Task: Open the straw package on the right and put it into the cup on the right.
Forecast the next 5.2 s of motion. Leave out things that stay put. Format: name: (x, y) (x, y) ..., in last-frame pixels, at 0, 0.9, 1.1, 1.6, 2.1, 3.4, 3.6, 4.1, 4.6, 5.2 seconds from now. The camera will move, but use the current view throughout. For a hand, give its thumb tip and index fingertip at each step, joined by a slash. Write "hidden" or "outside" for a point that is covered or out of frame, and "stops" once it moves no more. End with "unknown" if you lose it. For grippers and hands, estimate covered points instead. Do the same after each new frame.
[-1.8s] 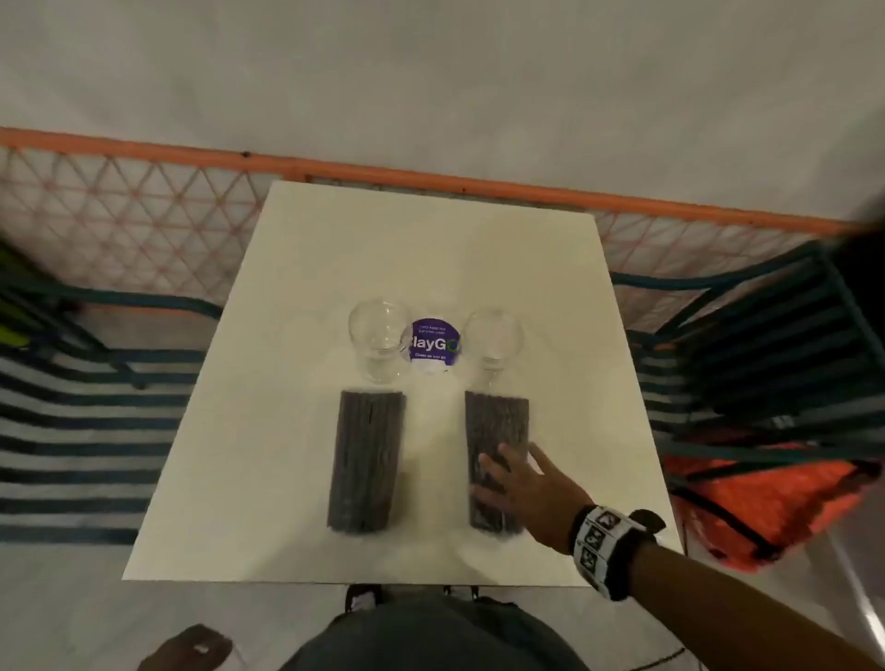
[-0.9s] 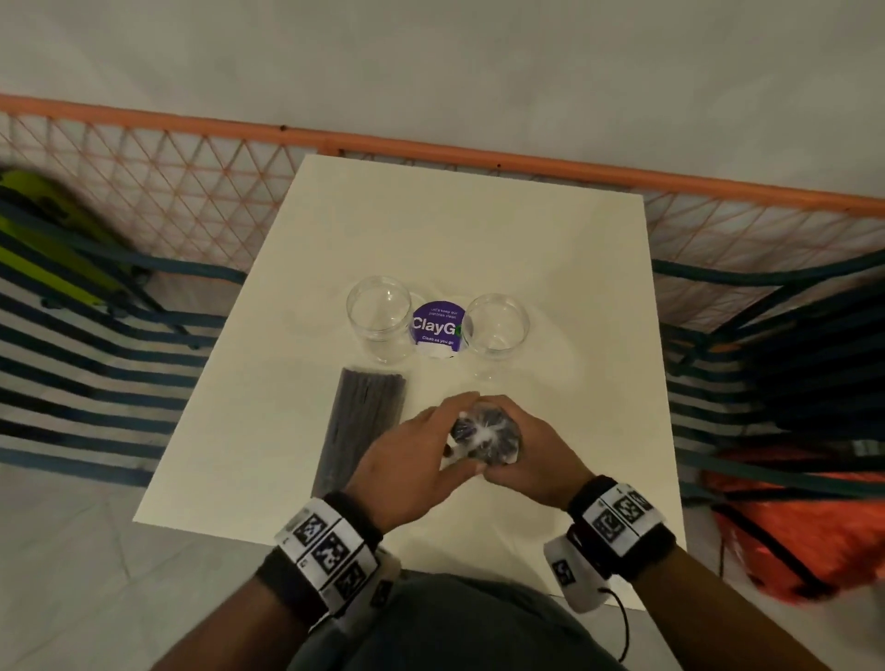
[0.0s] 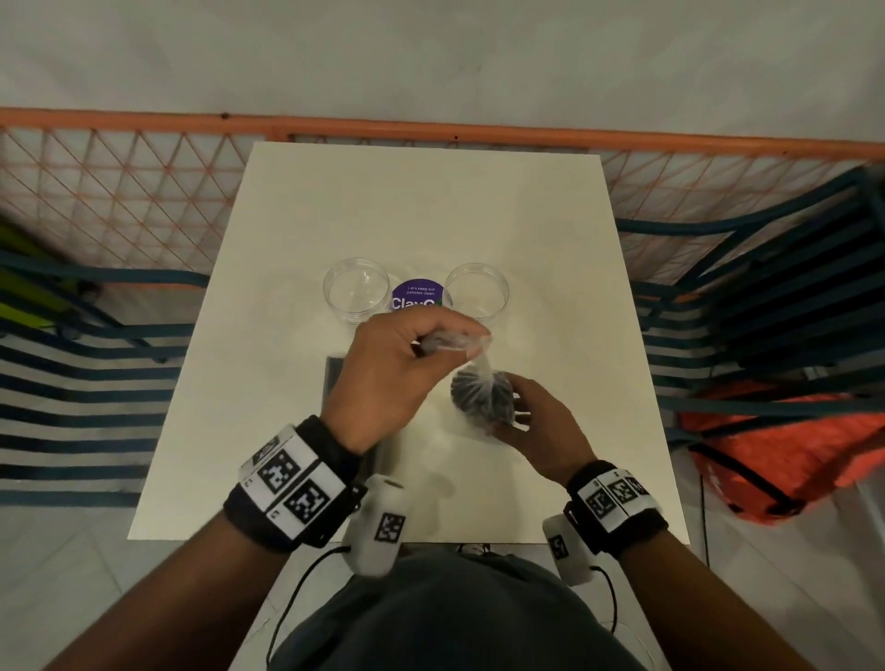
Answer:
bundle of thin black straws: (483, 398) (511, 406) (505, 405) (494, 401) (487, 416) (485, 399) (492, 400) (495, 415) (484, 392) (473, 374)
clear plastic straw wrapper: (480, 383) (515, 381) (517, 374) (509, 367) (479, 386) (481, 416) (486, 420) (483, 438) (478, 406) (470, 378)
left hand: (475, 347)/(483, 334) (531, 347)/(558, 334) (543, 348)/(568, 318) (486, 435)/(476, 364) (472, 446)/(469, 414) (495, 442)/(486, 419) (487, 442)/(475, 422) (505, 468)/(503, 395) (497, 455)/(489, 399) (474, 440)/(489, 408)
right hand: (486, 426)/(490, 378) (490, 450)/(515, 376) (491, 429)/(508, 388) (497, 416)/(507, 398) (478, 447)/(496, 384) (487, 449)/(494, 399) (467, 434)/(498, 379) (493, 438)/(496, 412) (468, 423)/(481, 395) (458, 398)/(412, 379)

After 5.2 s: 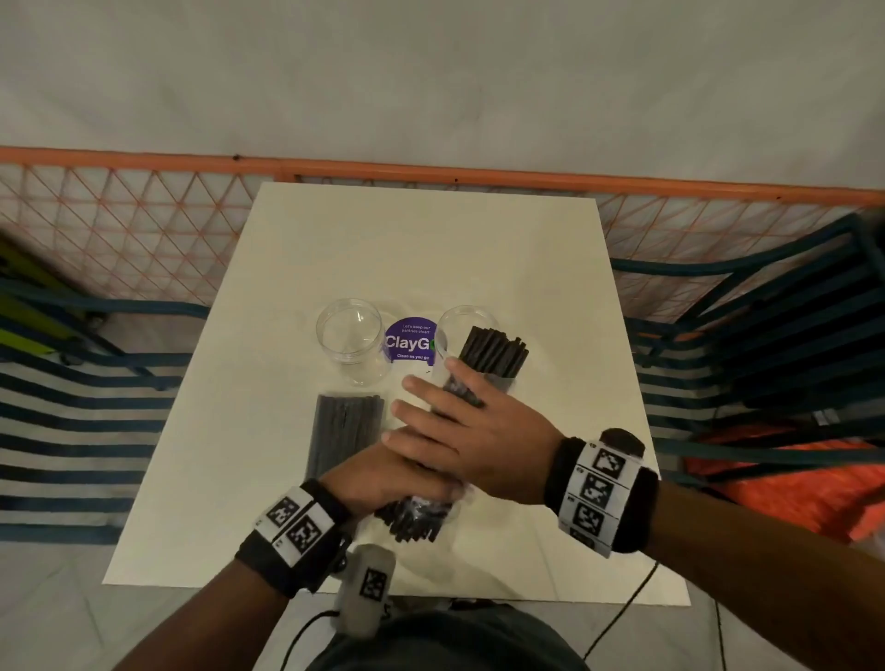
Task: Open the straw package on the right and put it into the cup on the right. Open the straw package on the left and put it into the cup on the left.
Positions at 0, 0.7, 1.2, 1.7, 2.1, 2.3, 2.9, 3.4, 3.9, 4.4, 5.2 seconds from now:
bundle of thin black straws: (459, 422) (479, 261) (471, 294) (466, 327) stops
bundle of thick black straws: (342, 443) (342, 443) (342, 443) (342, 443) (342, 443) (342, 443) (342, 465) (356, 453) (348, 469) (312, 474) (277, 445)
clear plastic straw wrapper: (459, 422) (489, 222) (480, 255) (602, 199) (588, 414) (539, 430) stops
clear plastic straw wrapper: (342, 443) (342, 443) (342, 443) (342, 443) (342, 443) (342, 443) (342, 465) (356, 453) (340, 477) (315, 456) (279, 424)
left hand: (457, 493)/(474, 458) (414, 315)/(433, 309) (390, 466)/(390, 443) (399, 477)/(398, 448) (375, 491)/(373, 472) (364, 501)/(359, 486) (339, 501)/(288, 481) (359, 513)/(344, 472) (307, 509)/(301, 477) (311, 434)/(285, 413) (277, 396)/(286, 384)
right hand: (440, 449)/(394, 428) (447, 280)/(460, 279) (436, 310)/(462, 286) (550, 189)/(572, 184) (552, 389)/(582, 385) (520, 426)/(554, 424) (498, 471)/(508, 456) (349, 488)/(379, 474) (359, 454)/(357, 464) (301, 489)/(337, 420) (381, 434)/(363, 391)

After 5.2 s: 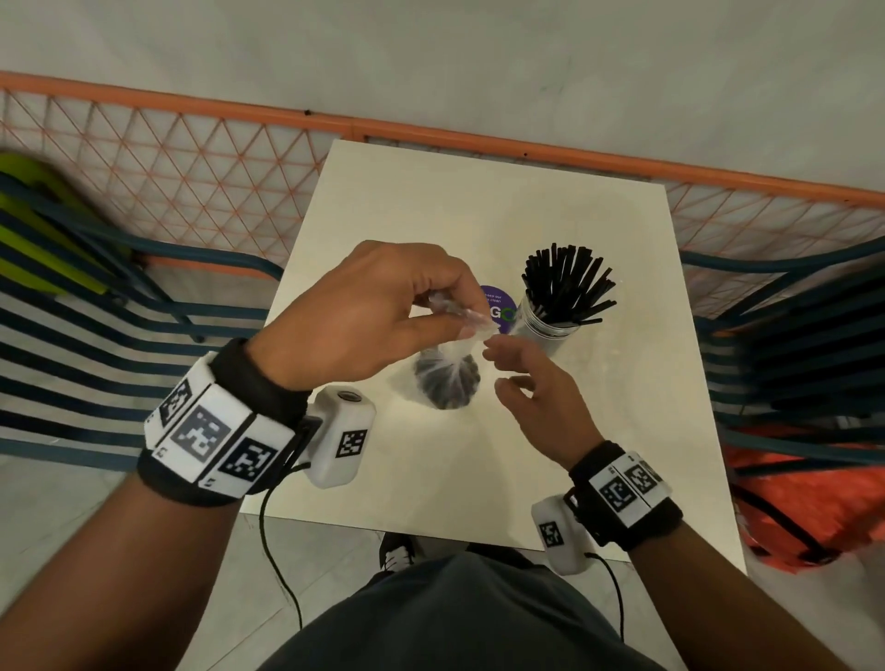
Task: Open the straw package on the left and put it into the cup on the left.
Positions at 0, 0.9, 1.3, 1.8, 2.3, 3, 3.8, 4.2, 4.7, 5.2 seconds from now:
bundle of thick black straws: (445, 376) (447, 388) (434, 396) (442, 392) (452, 388) (446, 393) (455, 386) (450, 378) (411, 379) (417, 379)
clear plastic straw wrapper: (448, 357) (461, 375) (442, 370) (455, 365) (447, 357) (450, 374) (449, 402) (446, 385) (410, 368) (401, 401)
left hand: (477, 325)/(480, 315) (495, 339)/(509, 331) (461, 316)/(455, 303) (439, 396)/(402, 311) (431, 403)/(434, 370) (449, 417)/(428, 353) (454, 438)/(445, 399) (462, 429)/(438, 392) (439, 418)/(437, 394) (410, 370)/(426, 372)
right hand: (501, 384)/(490, 341) (434, 420)/(460, 359) (437, 399)/(460, 376) (432, 413)/(458, 374) (425, 407)/(455, 355) (432, 429)/(450, 386) (429, 421)/(447, 390) (416, 416)/(424, 391) (435, 403)/(447, 355) (404, 365)/(379, 351)

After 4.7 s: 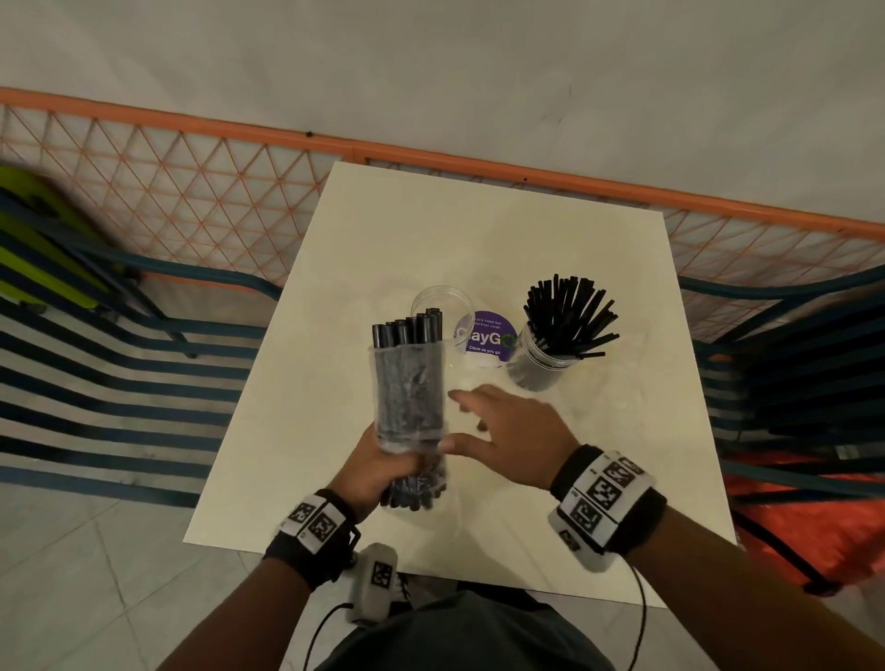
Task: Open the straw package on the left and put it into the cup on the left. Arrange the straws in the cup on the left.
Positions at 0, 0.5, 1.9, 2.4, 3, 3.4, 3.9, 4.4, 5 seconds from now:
bundle of thick black straws: (409, 410) (416, 412) (451, 282) (440, 308) (440, 308) (440, 308) (440, 308) (440, 308) (449, 296)
clear plastic straw wrapper: (409, 404) (401, 447) (459, 192) (642, 152) (637, 456) (551, 446) stops
left hand: (439, 456)/(437, 429) (412, 417)/(427, 411) (429, 192)/(441, 219) (333, 165)/(362, 180) (370, 485)/(367, 483) (415, 443)/(409, 437) (456, 380)/(396, 337) (466, 345)/(435, 289) (465, 325)/(454, 267)
right hand: (436, 444)/(448, 390) (404, 403)/(378, 388) (413, 254)/(443, 228) (623, 152)/(611, 141) (607, 403)/(609, 445) (601, 435)/(665, 410) (578, 441)/(583, 412) (487, 363)/(511, 304) (425, 295)/(471, 267)

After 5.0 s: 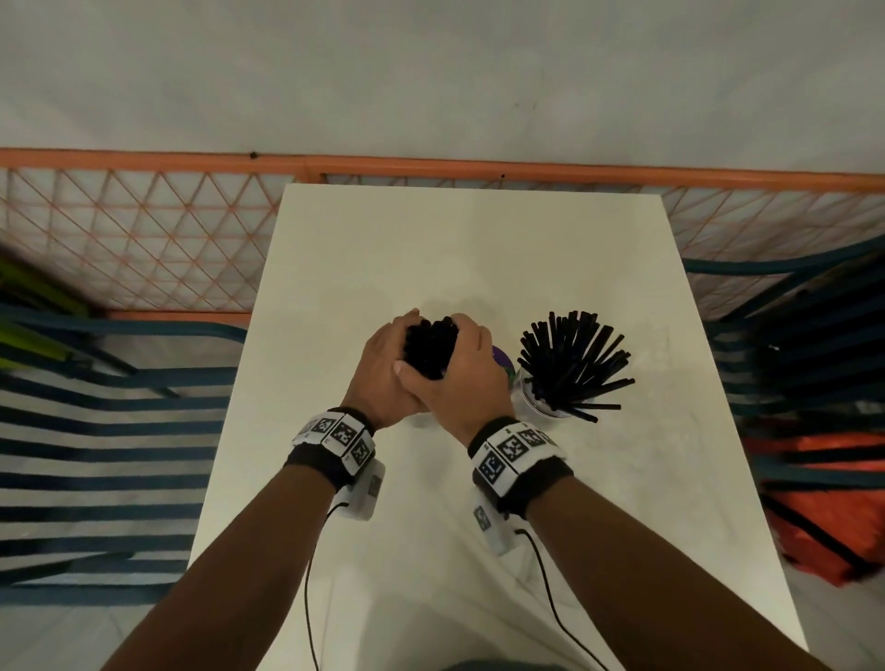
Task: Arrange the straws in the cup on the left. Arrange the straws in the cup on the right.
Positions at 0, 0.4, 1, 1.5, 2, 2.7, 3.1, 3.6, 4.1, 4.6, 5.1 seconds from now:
bundle of thin black straws: (568, 365) (568, 365) (568, 365) (568, 365) (568, 365) (568, 365) (568, 365) (568, 365) (568, 365) (568, 365) (589, 362)
bundle of thick black straws: (429, 350) (430, 356) (427, 351) (424, 347) (420, 353) (428, 357) (412, 363) (414, 389) (424, 363) stops
left hand: (450, 392)/(429, 319) (445, 394)/(427, 329) (446, 385)/(425, 321) (453, 387)/(426, 317) (450, 382)/(423, 323) (444, 388)/(429, 336) (441, 380)/(421, 332) (457, 407)/(424, 328) (415, 412)/(358, 365) (594, 429)/(537, 341) (600, 392)/(586, 335)
right hand: (397, 367)/(449, 319) (394, 376)/(456, 310) (390, 342)/(406, 326) (398, 317)/(430, 296) (433, 310)/(450, 293) (395, 382)/(440, 334) (377, 370)/(403, 325) (393, 351)/(427, 291) (650, 321)/(662, 291) (580, 443)/(629, 331) (559, 381)/(584, 336)

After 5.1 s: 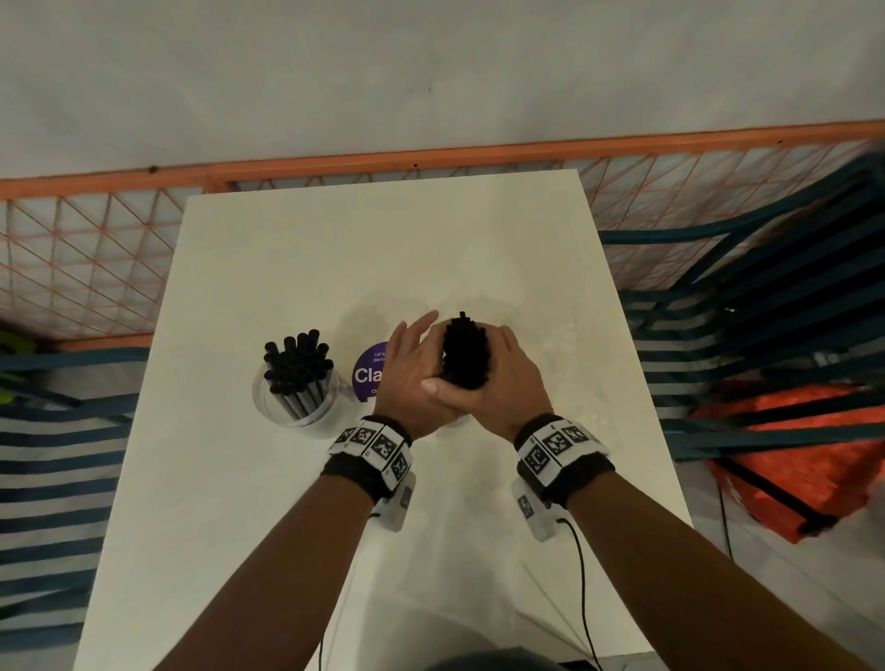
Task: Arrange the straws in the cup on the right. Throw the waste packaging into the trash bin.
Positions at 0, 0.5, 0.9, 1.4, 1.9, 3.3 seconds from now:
bundle of thin black straws: (465, 356) (483, 351) (468, 353) (477, 361) (481, 363) (476, 422)
clear plastic straw wrapper: (477, 526) (477, 526) (477, 526) (477, 526) (477, 526) (480, 631)
left hand: (479, 385)/(465, 327) (493, 386)/(470, 326) (496, 383)/(471, 324) (510, 402)/(464, 323) (505, 408)/(465, 320) (500, 557)/(501, 569)
right hand: (426, 380)/(463, 329) (451, 369)/(486, 335) (433, 350)/(453, 301) (477, 320)/(496, 277) (563, 366)/(577, 352) outside/(491, 593)

